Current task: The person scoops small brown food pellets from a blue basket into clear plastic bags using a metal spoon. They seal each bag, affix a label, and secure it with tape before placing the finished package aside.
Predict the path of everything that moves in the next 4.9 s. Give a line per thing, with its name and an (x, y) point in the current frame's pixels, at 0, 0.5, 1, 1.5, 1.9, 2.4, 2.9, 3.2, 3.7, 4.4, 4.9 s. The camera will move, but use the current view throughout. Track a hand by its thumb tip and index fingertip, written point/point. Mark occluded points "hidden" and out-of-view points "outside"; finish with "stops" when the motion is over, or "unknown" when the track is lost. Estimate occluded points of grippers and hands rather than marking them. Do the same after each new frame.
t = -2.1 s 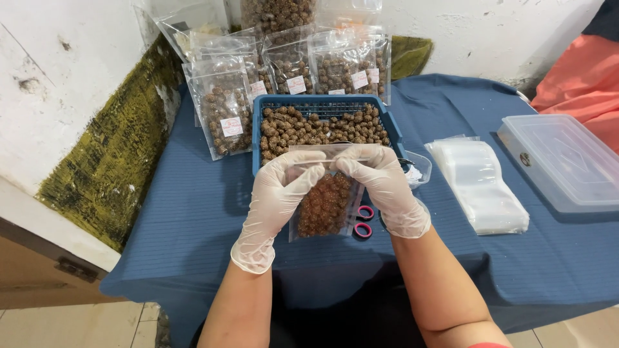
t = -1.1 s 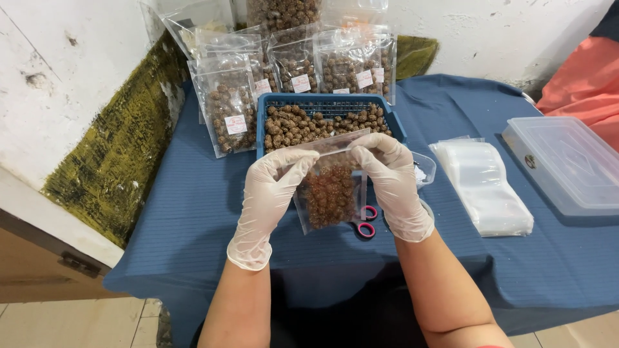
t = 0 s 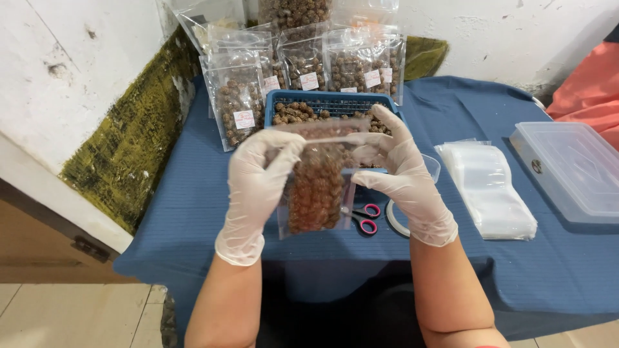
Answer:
clear zip bag of brown pellets: (317, 182) (242, 211) (240, 201) stops
small white label with red print: hidden hidden hidden hidden hidden (432, 165) (312, 196) (260, 201) (259, 218) stops
left hand: (299, 146)/(305, 141) (210, 181)/(186, 172) (251, 177)/(228, 150) (320, 153)/(321, 132) (331, 165)/(331, 145) (328, 164)/(332, 143) (248, 192)/(241, 169) (260, 236)/(242, 197) (257, 225)/(249, 197) (249, 209)/(249, 201) (248, 212)/(246, 210)
right hand: (350, 180)/(375, 108) (275, 218)/(266, 188) (296, 209)/(287, 176) (425, 170)/(421, 159) (424, 171)/(418, 161) (432, 160)/(434, 151) (320, 195)/(315, 177) (268, 197)/(261, 186) (265, 221)/(260, 219) (268, 224)/(260, 220) (271, 222)/(257, 219)

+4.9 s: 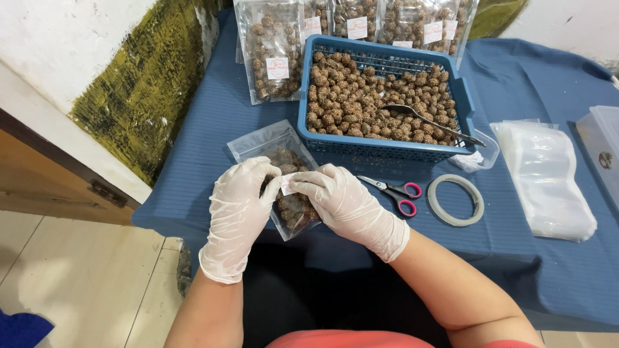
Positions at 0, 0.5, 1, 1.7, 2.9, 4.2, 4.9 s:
left hand: (281, 178)/(278, 176) (281, 180)/(277, 175) (281, 180)/(277, 174) (281, 178)/(276, 173) (355, 175)/(354, 163) (431, 209)/(433, 193) (425, 207)/(429, 201)
right hand: (306, 193)/(292, 188) (308, 192)/(292, 189) (309, 191)/(293, 188) (308, 193)/(292, 190) (429, 179)/(428, 167) (524, 210)/(510, 223) (503, 222)/(497, 233)

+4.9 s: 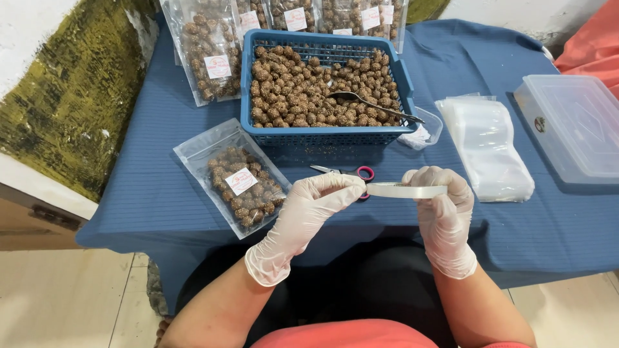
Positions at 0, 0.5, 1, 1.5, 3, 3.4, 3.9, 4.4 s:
roll of clear tape: (406, 190) (391, 187) (284, 167) (267, 159) (268, 161) (280, 151) (281, 150) (260, 159)
left hand: (362, 189)/(366, 183) (348, 186)/(348, 183) (232, 183)/(228, 185) (223, 193)/(218, 196) (222, 194)/(218, 196) (216, 195)/(214, 197) (178, 182)/(177, 190) (228, 190)/(232, 171)
right hand: (429, 194)/(430, 205) (409, 191)/(415, 202) (285, 164)/(288, 172) (246, 163)/(240, 156) (247, 168)/(243, 169) (246, 177)/(245, 182) (245, 177)/(243, 183) (257, 162)/(246, 150)

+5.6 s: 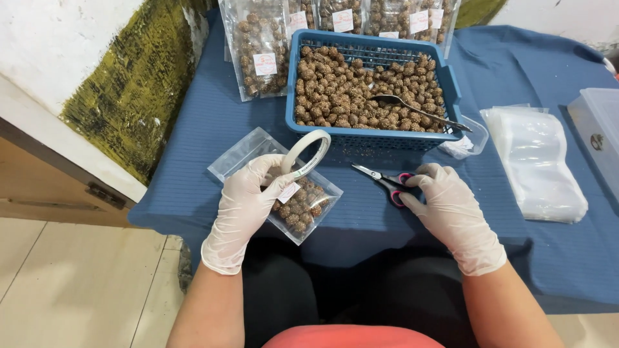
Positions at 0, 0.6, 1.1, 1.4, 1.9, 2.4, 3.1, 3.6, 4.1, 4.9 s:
roll of clear tape: (306, 156) (310, 156) (309, 154) (310, 155) (311, 155) (307, 152) (391, 152) (422, 170) (411, 172) (400, 186)
pink and black scissors: (386, 181) (335, 203) (326, 200) (335, 203) (327, 196) (333, 193) (414, 191) stops
left hand: (295, 175)/(291, 164) (301, 178)/(297, 169) (299, 177)/(296, 170) (297, 177)/(294, 170) (297, 177)/(294, 170) (297, 175)/(293, 166) (386, 152)/(378, 147) (386, 180)/(393, 164) (387, 176)/(389, 173) (364, 175)/(366, 165)
right hand: (403, 196)/(410, 186) (352, 219)/(361, 209) (338, 220)/(357, 213) (347, 226)/(369, 215) (335, 221)/(362, 210) (346, 215)/(365, 208) (380, 199)/(388, 158) (394, 198)/(401, 192) (384, 201)/(398, 199) (400, 197)/(399, 194)

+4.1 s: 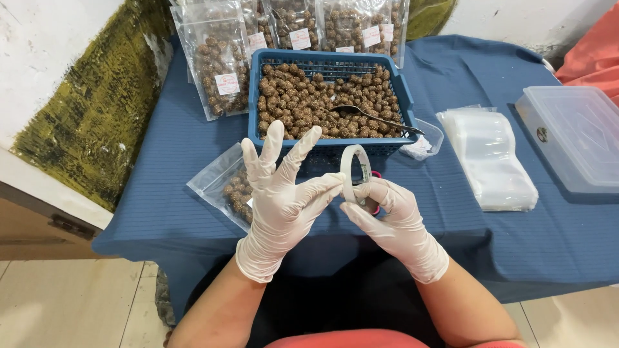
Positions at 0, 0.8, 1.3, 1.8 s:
clear zip bag of brown pellets: (230, 190) (230, 190) (230, 190) (269, 214)
small white label with red print: (259, 206) (259, 206) (259, 206) (279, 235)
roll of clear tape: (356, 176) (351, 189) (408, 186) (414, 188)
left hand: (339, 181)/(342, 179) (323, 182)/(324, 172) (217, 175)/(205, 163) (228, 169)/(229, 139)
right hand: (343, 205)/(355, 203) (357, 201)/(357, 197) (389, 191)/(398, 177) (306, 227)/(297, 214)

